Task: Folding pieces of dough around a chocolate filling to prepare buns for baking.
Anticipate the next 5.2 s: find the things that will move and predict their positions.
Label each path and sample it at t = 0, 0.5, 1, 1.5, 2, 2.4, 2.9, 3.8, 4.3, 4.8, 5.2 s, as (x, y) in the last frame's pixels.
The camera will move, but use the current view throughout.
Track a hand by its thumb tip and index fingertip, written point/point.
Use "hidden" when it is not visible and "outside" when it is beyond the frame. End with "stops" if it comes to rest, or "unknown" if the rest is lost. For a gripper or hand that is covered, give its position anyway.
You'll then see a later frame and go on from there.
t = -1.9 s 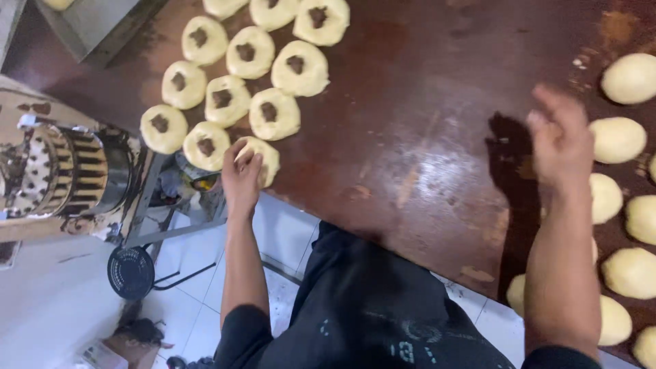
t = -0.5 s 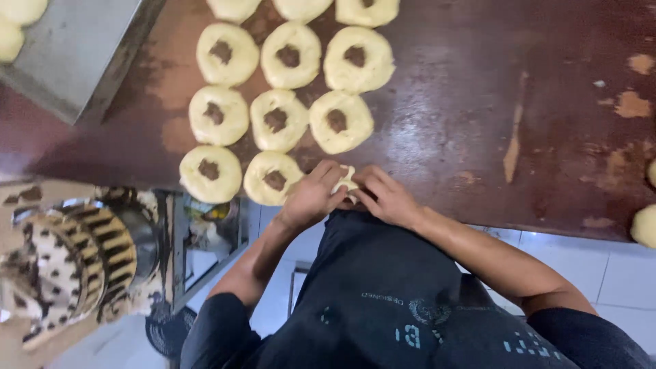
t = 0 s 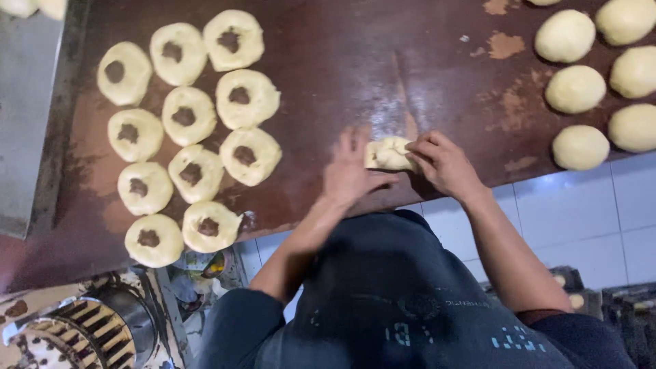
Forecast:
chocolate-filled dough bun: (390, 154) (392, 150) (395, 137) (397, 140) (393, 143) (398, 150) (396, 134) (517, 152) (512, 148) (516, 156) (527, 163)
left hand: (385, 175)/(367, 133) (398, 162)/(397, 149) (392, 115)/(418, 127) (375, 120)/(413, 109) (399, 128)/(408, 118) (406, 124)/(415, 108) (398, 117)/(405, 110) (566, 157)/(550, 118) (451, 126)/(438, 99) (260, 162)/(233, 142) (260, 189)/(219, 129)
right hand: (409, 158)/(406, 149) (404, 170)/(411, 148) (407, 170)/(420, 131) (422, 144)/(425, 130) (407, 148)/(411, 132) (418, 153)/(420, 135) (418, 140)/(431, 113) (575, 149)/(601, 136) (532, 162)/(539, 136) (523, 142)/(524, 121) (294, 181)/(299, 124)

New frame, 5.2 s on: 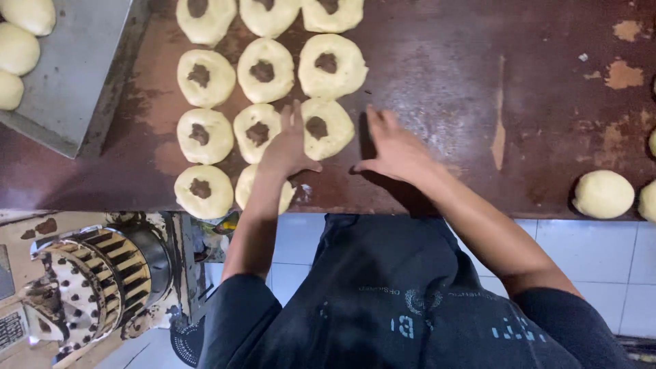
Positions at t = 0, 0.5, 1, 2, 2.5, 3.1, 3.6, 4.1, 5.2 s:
chocolate-filled dough bun: (325, 128) (318, 132) (313, 131) (458, 143) (471, 139) (482, 143) (465, 142) (469, 129) (475, 134)
left hand: (319, 169)/(294, 99) (312, 165)/(290, 105) (309, 160)/(294, 107) (426, 103)/(442, 86) (453, 122)/(480, 124) (444, 106)/(501, 117) (459, 121)/(472, 118) (465, 119)/(468, 104) (463, 112)/(476, 118)
right hand: (361, 169)/(377, 111) (344, 113)/(344, 108) (324, 161)/(336, 107) (478, 159)/(477, 148) (484, 161)/(489, 147) (505, 165)/(512, 131) (485, 154)/(501, 125) (486, 145)/(496, 121) (492, 158)/(510, 128)

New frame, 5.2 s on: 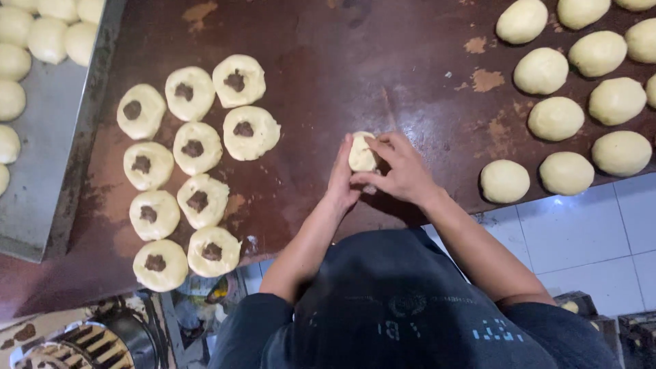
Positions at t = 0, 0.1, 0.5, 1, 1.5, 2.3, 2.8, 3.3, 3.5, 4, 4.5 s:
chocolate-filled dough bun: (362, 153) (361, 150) (362, 161) (370, 166) (401, 155) (511, 132) (493, 127) stops
chocolate-filled dough bun: (251, 132) (251, 132) (251, 132) (251, 132) (251, 132) (251, 132) (251, 132) (244, 129) (245, 131) (246, 145) (308, 160)
left hand: (347, 138)/(366, 139) (346, 136)/(361, 136) (356, 146)/(366, 143) (349, 143)/(374, 144) (371, 128)/(405, 127) (527, 148)/(522, 107) (388, 142)/(370, 105) (246, 165)/(215, 112) (245, 161)/(225, 111) (238, 149)/(235, 140) (293, 138)/(327, 138)
right hand: (359, 170)/(367, 143) (356, 167)/(365, 145) (367, 165)/(376, 144) (377, 161)/(374, 150) (417, 148)/(416, 141) (571, 157)/(574, 145) (451, 143)/(452, 130) (260, 166)/(266, 101) (253, 161)/(257, 104) (252, 150)/(246, 136) (303, 187)/(304, 149)

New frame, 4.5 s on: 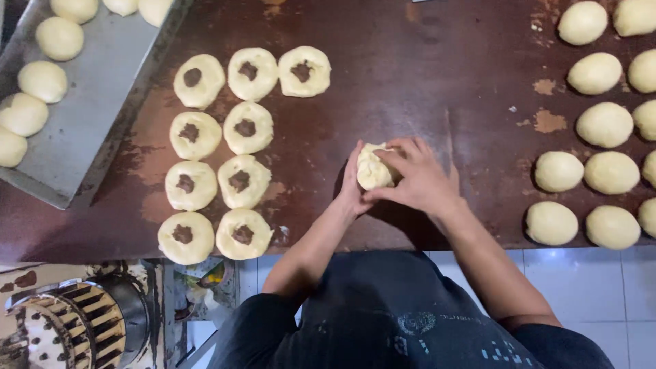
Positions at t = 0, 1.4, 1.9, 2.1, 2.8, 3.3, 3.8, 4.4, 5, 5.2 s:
chocolate-filled dough bun: (374, 167) (401, 165) (414, 172) (413, 168) (545, 134) (528, 125) (519, 120) (527, 120) stops
chocolate-filled dough bun: (304, 71) (304, 71) (304, 71) (304, 71) (304, 71) (304, 71) (304, 71) (296, 70) (356, 117) (372, 165)
left hand: (360, 142)/(393, 150) (394, 152)/(409, 148) (380, 151)/(411, 130) (415, 162)/(421, 144) (533, 140)/(516, 110) (396, 159)/(379, 139) (308, 132)/(291, 114) (295, 78)/(296, 43) (353, 116)/(347, 95) (366, 166)/(353, 142)
right hand: (370, 193)/(379, 156) (411, 174)/(420, 150) (434, 171)/(432, 162) (435, 169)/(437, 157) (580, 135)/(589, 118) (536, 129)/(554, 97) (524, 121)/(524, 99) (417, 183)/(420, 173) (414, 178)/(413, 165) (413, 174)/(411, 158)

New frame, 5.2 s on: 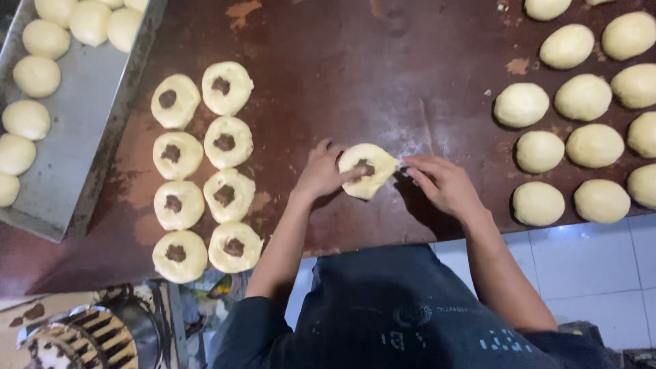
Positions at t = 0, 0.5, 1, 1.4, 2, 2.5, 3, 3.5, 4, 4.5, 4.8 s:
chocolate-filled dough bun: (367, 170) (369, 169) (386, 176) (374, 169) (374, 169) (375, 166) (373, 161) (372, 160) (378, 164) (382, 165) (403, 162)
left hand: (361, 172)/(345, 148) (366, 197)/(360, 151) (347, 151)/(353, 135) (357, 153)/(381, 153) (357, 156)/(381, 153) (343, 156)/(369, 139) (372, 151)/(377, 141) (360, 143)/(383, 144) (363, 150)/(385, 141) (386, 155)/(386, 141) (367, 141)/(401, 136)
right hand: (409, 176)/(406, 160) (376, 192)/(380, 150) (396, 174)/(393, 168) (369, 183)/(377, 157) (380, 174)/(385, 159) (384, 165)/(388, 154) (381, 163)/(387, 141) (377, 180)/(379, 157) (388, 166)/(390, 153) (385, 171)/(392, 143) (412, 159)/(416, 145)

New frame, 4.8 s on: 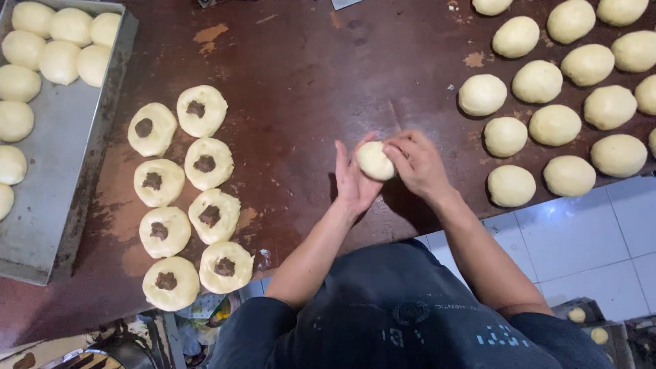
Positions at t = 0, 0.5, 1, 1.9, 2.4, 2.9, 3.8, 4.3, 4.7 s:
chocolate-filled dough bun: (376, 160) (426, 146) (468, 55) (473, 52) (466, 46) stops
chocolate-filled dough bun: (201, 110) (201, 110) (201, 110) (201, 110) (201, 110) (201, 110) (218, 106) (216, 105) (331, 106)
left hand: (341, 144)/(373, 136) (433, 151)/(424, 128) (478, 53)/(448, 22) (486, 63)/(475, 34) (485, 52)/(475, 11) (475, 74)/(465, 29) (217, 111)/(190, 80) (217, 96)/(213, 80) (341, 109)/(321, 81)
right hand: (383, 155)/(386, 142) (449, 139)/(442, 130) (539, 146)/(552, 118) (558, 161)/(553, 147) (559, 160)/(555, 146) (519, 164)/(516, 150) (367, 188)/(365, 175) (363, 188)/(362, 175) (402, 182)/(398, 167)

